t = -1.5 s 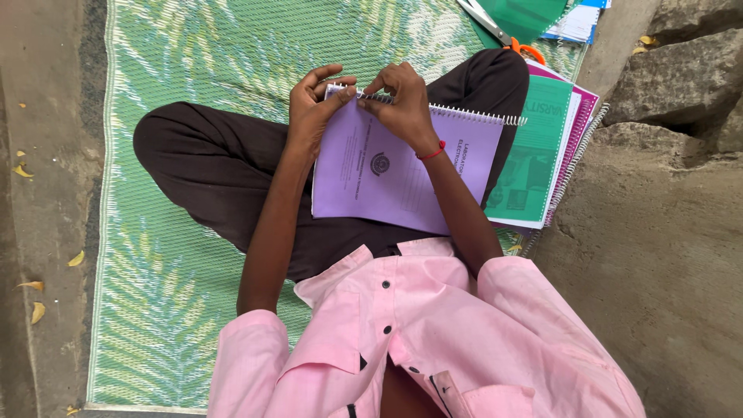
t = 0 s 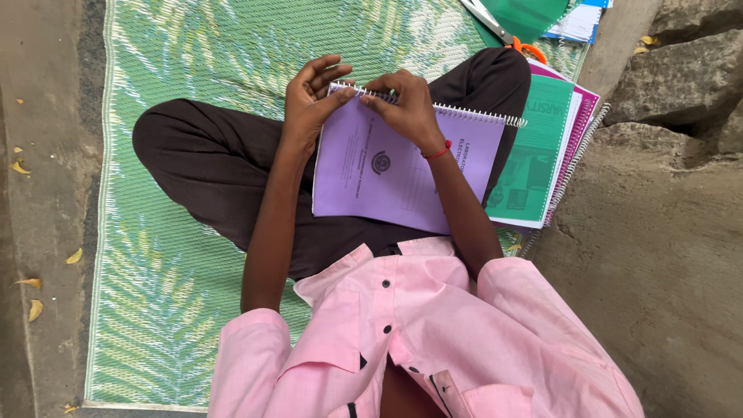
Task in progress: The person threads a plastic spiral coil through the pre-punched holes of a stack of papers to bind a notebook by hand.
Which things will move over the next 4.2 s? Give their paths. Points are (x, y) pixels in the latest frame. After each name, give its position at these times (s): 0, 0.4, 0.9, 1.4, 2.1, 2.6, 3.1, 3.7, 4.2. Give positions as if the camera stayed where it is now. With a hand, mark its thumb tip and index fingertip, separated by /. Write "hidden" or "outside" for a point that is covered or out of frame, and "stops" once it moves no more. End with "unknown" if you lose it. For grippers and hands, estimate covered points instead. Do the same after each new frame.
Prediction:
left hand: (348, 94)/(336, 65) (350, 94)/(339, 64) (353, 96)/(340, 67) (354, 94)/(344, 71) (357, 97)/(350, 71) (356, 100)/(344, 66) (361, 97)/(344, 67) (360, 101)/(345, 69) (367, 94)/(360, 91)
right hand: (364, 99)/(371, 90) (366, 92)/(366, 87) (365, 98)/(373, 93) (364, 104)/(376, 93) (369, 97)/(374, 93) (376, 103)/(374, 91) (374, 108)/(381, 97) stops

